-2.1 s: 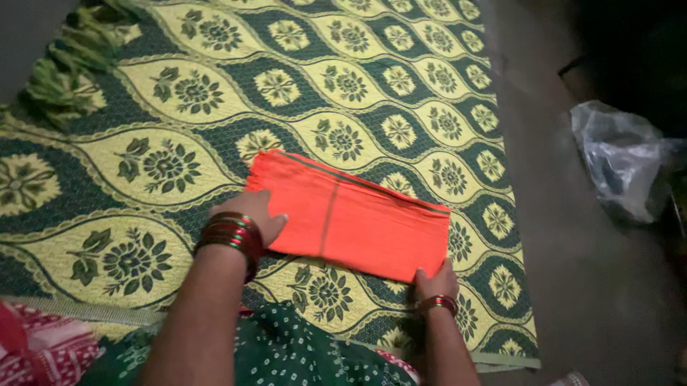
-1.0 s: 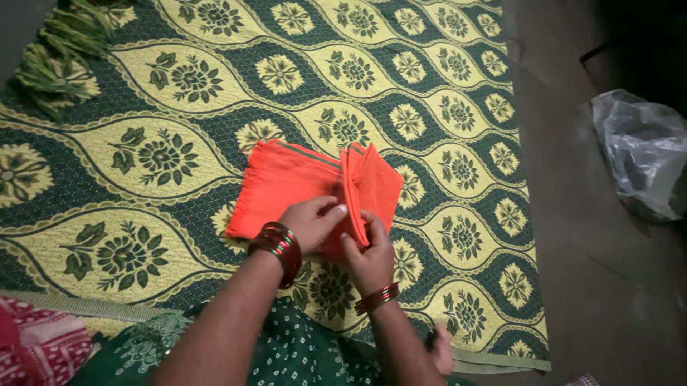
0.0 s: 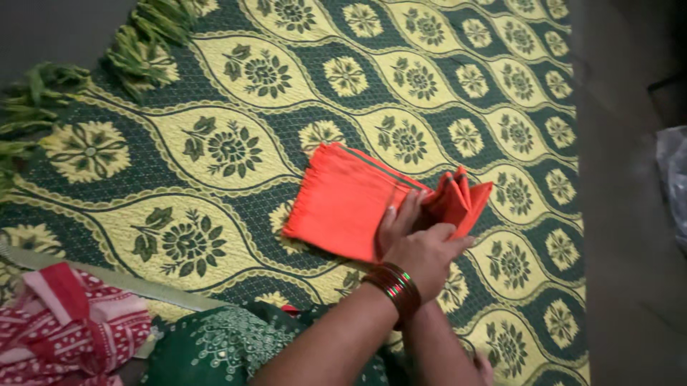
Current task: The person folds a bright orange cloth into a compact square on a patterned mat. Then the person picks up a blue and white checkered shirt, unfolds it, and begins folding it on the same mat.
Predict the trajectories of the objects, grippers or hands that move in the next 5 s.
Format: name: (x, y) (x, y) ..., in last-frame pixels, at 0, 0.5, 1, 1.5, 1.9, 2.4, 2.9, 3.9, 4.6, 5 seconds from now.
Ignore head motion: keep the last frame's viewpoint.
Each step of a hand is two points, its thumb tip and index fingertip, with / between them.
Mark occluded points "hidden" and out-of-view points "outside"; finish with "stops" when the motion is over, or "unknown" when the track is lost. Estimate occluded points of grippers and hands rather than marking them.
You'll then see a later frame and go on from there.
bright orange cloth: (381, 206) (367, 206) (364, 202) (359, 200) (361, 205) (354, 198) stops
left hand: (443, 254)/(471, 240) (422, 221)/(437, 196) (332, 193)/(335, 182) (317, 184)/(316, 179) (317, 183)/(306, 180) (377, 226)/(376, 210) (368, 226)/(363, 211) (323, 187)/(355, 153) (282, 196)/(305, 155) (354, 232)/(343, 194)
right hand: (375, 207)/(386, 192) (358, 199)/(369, 186) (354, 206)/(364, 191) (329, 214)/(338, 198) (325, 268)/(335, 248) (359, 238)/(385, 202) (363, 222)/(376, 183) (329, 202)/(357, 172) (290, 213)/(312, 168) (283, 233)/(301, 187)

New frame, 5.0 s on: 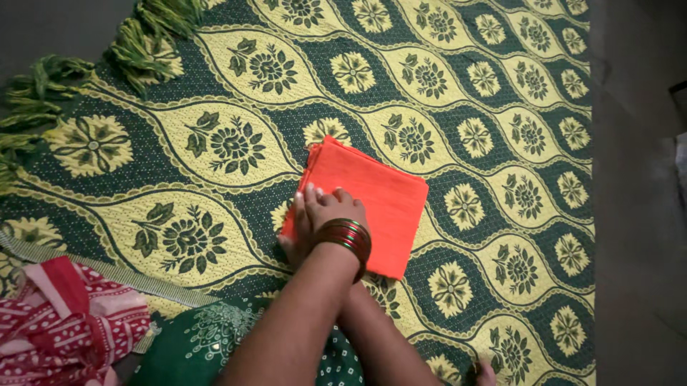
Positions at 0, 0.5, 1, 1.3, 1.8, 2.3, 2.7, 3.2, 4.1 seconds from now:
bright orange cloth: (355, 207) (355, 207) (361, 213) (418, 225) (417, 240) stops
left hand: (358, 240)/(347, 201) (355, 226)/(345, 202) (352, 214)/(337, 193) (353, 214)/(350, 191) (352, 215)/(344, 209) (370, 269)/(375, 227) (372, 241)/(377, 207) (365, 241)/(376, 216) (362, 241)/(371, 218)
right hand: (285, 241)/(304, 194) (359, 265)/(377, 229) (398, 244)/(420, 230) (468, 235)/(456, 224) (382, 253)/(385, 233) (370, 249)/(370, 225) (375, 235)/(380, 209) (411, 218)/(434, 193) (436, 265)/(458, 248)

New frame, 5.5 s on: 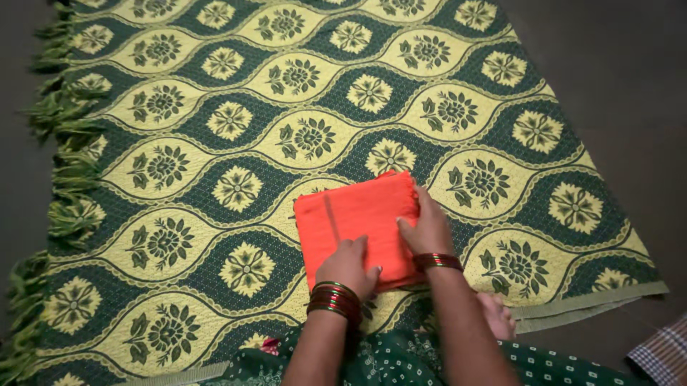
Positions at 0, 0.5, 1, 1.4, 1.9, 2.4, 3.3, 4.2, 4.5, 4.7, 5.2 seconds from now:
bright orange cloth: (360, 233) (356, 236) (358, 239) (354, 237) (352, 237) (354, 238) (353, 237) (347, 237) stops
left hand: (378, 271)/(362, 239) (368, 248)/(343, 211) (372, 260)/(359, 233) (369, 261)/(361, 235) (370, 265)/(362, 235) (369, 267)/(362, 234) (371, 262)/(366, 230) (389, 212)/(380, 185) (379, 222)/(373, 193) (375, 216)/(368, 187) (341, 224)/(323, 187)
right hand: (399, 220)/(417, 186) (388, 237)/(379, 226) (382, 220)/(390, 190) (382, 210)/(393, 180) (384, 210)/(390, 189) (384, 208)/(397, 175) (388, 180)/(398, 179) (380, 177)/(377, 169) (368, 201)/(359, 180) (376, 202)/(370, 179) (369, 203)/(374, 173)

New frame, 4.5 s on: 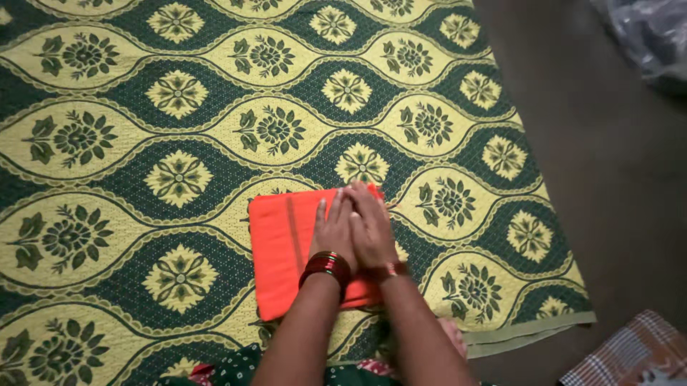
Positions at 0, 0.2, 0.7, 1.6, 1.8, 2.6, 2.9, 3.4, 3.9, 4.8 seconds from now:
left hand: (359, 232)/(355, 200) (359, 227)/(353, 194) (324, 233)/(307, 190) (321, 266)/(305, 223) (321, 270)/(308, 227) (322, 280)/(313, 234) (318, 275)/(310, 230) (323, 261)/(306, 220) (325, 261)/(306, 218) (278, 226)/(269, 216)
right hand: (356, 213)/(348, 188) (363, 213)/(359, 187) (355, 213)/(363, 182) (380, 236)/(402, 215) (405, 248)/(418, 230) (377, 288)/(375, 278) (345, 273)/(346, 258) (324, 241)/(340, 203) (355, 219)/(384, 187) (363, 220)/(387, 191)

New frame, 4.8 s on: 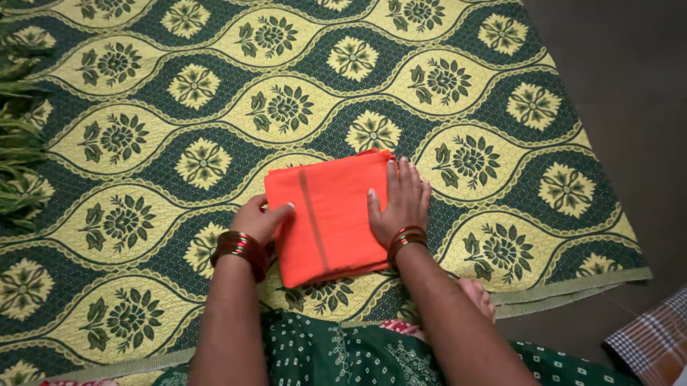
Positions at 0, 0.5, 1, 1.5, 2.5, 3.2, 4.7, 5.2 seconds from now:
bright orange cloth: (335, 218) (269, 170) (394, 189) (403, 192) (381, 212) (370, 213) (380, 216) (379, 218)
left hand: (289, 206)/(282, 199) (240, 176)/(232, 158) (300, 211)/(309, 210) (348, 213)/(335, 211) (314, 243)/(310, 244) (326, 241)/(318, 252) (356, 225)/(328, 172) (361, 223)/(327, 171)
right hand: (373, 192)/(394, 161) (386, 190)/(387, 167) (372, 193)/(372, 173) (400, 196)/(398, 173) (296, 244)/(287, 210) (377, 190)/(393, 153) (353, 212)/(352, 173) (345, 211)/(351, 164)

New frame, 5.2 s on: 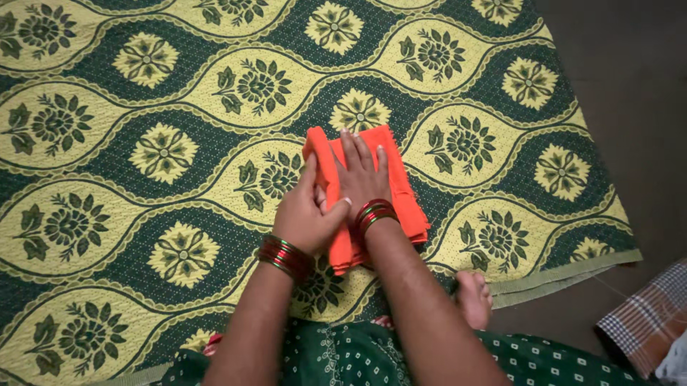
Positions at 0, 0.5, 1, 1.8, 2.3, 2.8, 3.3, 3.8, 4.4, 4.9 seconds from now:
bright orange cloth: (363, 198) (361, 193) (364, 188) (373, 187) (377, 182) stops
left hand: (345, 203)/(308, 149) (365, 198)/(329, 147) (384, 193)/(369, 150) (392, 214)/(395, 182) (384, 212)/(372, 172) (385, 219)/(373, 177) (381, 210)/(368, 170) (407, 248)/(401, 185) (399, 234)/(404, 180) (402, 228)/(400, 191)
right hand: (326, 193)/(332, 144) (368, 164)/(382, 142) (388, 154)/(381, 140) (390, 145)/(387, 147) (388, 138)/(396, 138) (344, 159)/(334, 144) (362, 151)/(350, 145) (420, 180)/(420, 180) (415, 177)/(416, 174) (356, 163)/(346, 147)

